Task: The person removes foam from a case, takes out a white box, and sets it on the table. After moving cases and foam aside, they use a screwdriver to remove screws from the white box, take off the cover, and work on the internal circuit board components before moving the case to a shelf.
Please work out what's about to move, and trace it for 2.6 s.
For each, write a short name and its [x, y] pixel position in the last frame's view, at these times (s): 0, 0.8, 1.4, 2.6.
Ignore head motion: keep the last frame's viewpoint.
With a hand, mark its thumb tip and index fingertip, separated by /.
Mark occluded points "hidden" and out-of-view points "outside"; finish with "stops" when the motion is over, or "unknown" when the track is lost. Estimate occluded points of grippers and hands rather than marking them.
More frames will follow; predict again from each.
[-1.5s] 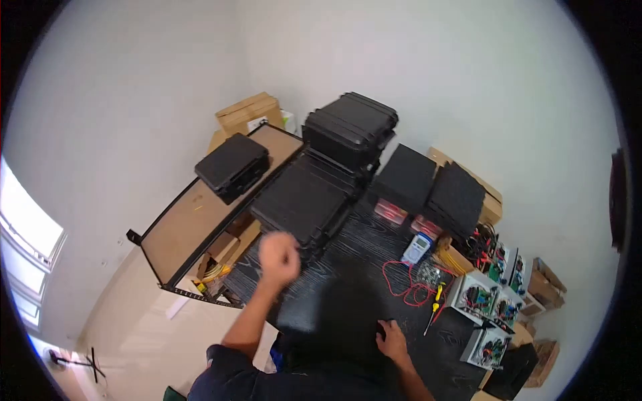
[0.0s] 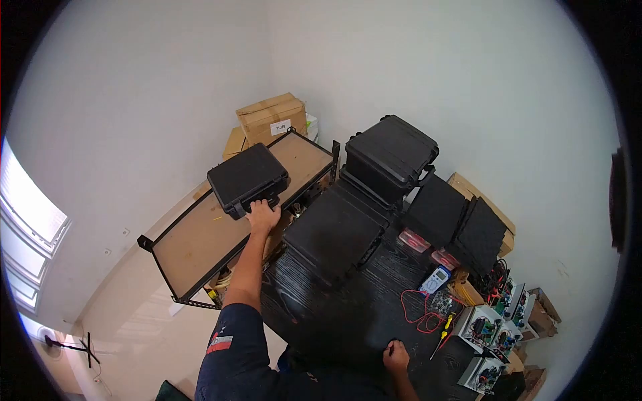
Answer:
small black hard case: [248, 179] [229, 186] [263, 287] [293, 321]
left hand: [276, 206]/[264, 202] [218, 194]/[216, 179] [231, 282]/[235, 270] [258, 261]/[258, 253]
right hand: [388, 348]/[391, 346] [389, 349]/[391, 348] [387, 350]/[390, 347] [326, 321]/[319, 311]

